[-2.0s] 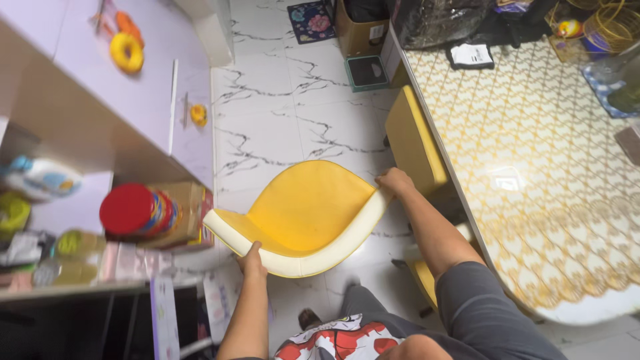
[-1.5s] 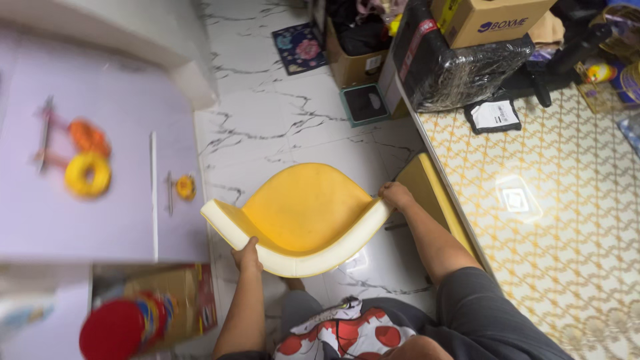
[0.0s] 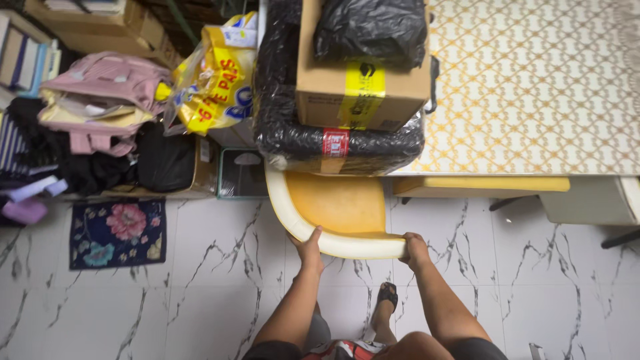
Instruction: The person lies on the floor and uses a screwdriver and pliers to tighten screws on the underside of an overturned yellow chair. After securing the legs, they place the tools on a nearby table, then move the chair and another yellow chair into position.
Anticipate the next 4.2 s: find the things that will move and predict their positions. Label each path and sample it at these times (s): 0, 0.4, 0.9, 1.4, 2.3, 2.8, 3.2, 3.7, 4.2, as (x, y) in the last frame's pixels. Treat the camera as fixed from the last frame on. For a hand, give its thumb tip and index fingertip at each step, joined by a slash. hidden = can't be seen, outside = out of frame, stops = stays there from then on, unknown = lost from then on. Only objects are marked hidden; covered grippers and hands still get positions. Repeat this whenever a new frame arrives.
yellow chair with cream curved back: (328, 212) (325, 200) (329, 196) (330, 196) (345, 187) stops
yellow chair with cream curved back: (592, 200) (592, 200) (592, 200) (592, 200) (592, 200) (592, 200) (600, 189) (607, 192) (604, 220)
left hand: (320, 230)/(290, 224) (293, 172)/(274, 160) (312, 178)/(275, 175) (301, 181)/(271, 177) (318, 181)/(320, 186) (496, 210)/(485, 208) (561, 198)/(550, 196) (583, 190)/(559, 186) (607, 203)/(572, 190)
right hand: (406, 232)/(402, 232) (363, 212)/(358, 214) (362, 210)/(356, 212) (381, 203)/(376, 205) (434, 247)/(427, 243) (586, 260)/(593, 251) (618, 206)/outside (619, 222)/(621, 203) outside

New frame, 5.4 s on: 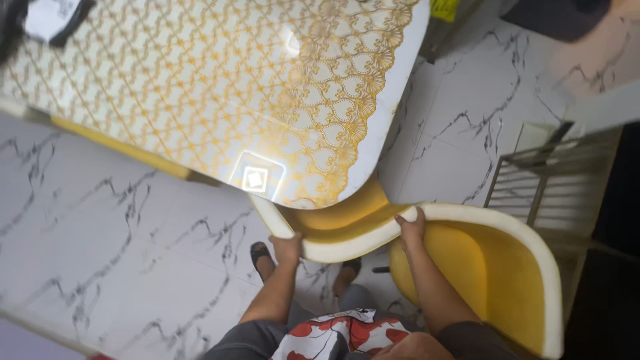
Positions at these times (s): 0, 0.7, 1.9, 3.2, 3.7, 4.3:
yellow chair with cream curved back: (335, 222) (329, 217) (347, 189) hidden hidden hidden
yellow chair with cream curved back: (482, 275) (482, 275) (453, 258) (430, 123) (414, 88) (397, 111)
left hand: (301, 233)/(276, 235) (257, 219)/(250, 218) (422, 216)/(403, 190) (439, 118)/(424, 110) (401, 105)/(407, 118) (411, 113)/(412, 115)
right hand: (395, 211)/(416, 202) (373, 198)/(379, 192) (542, 321)/(539, 319) (474, 142)/(477, 149) (453, 84)/(450, 95) (455, 31)/(450, 16)

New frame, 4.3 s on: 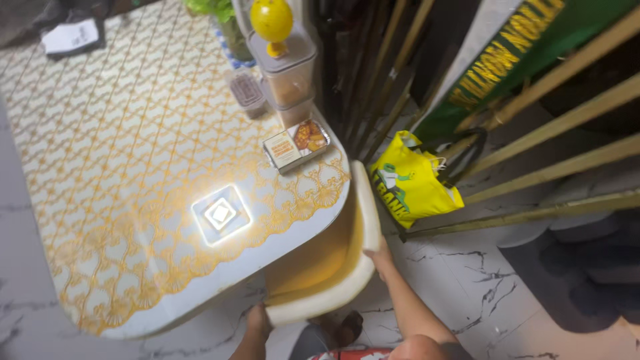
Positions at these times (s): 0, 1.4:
left hand: (264, 292)/(273, 292) (248, 260)/(250, 247)
right hand: (362, 248)/(374, 230) (346, 154)/(350, 166)

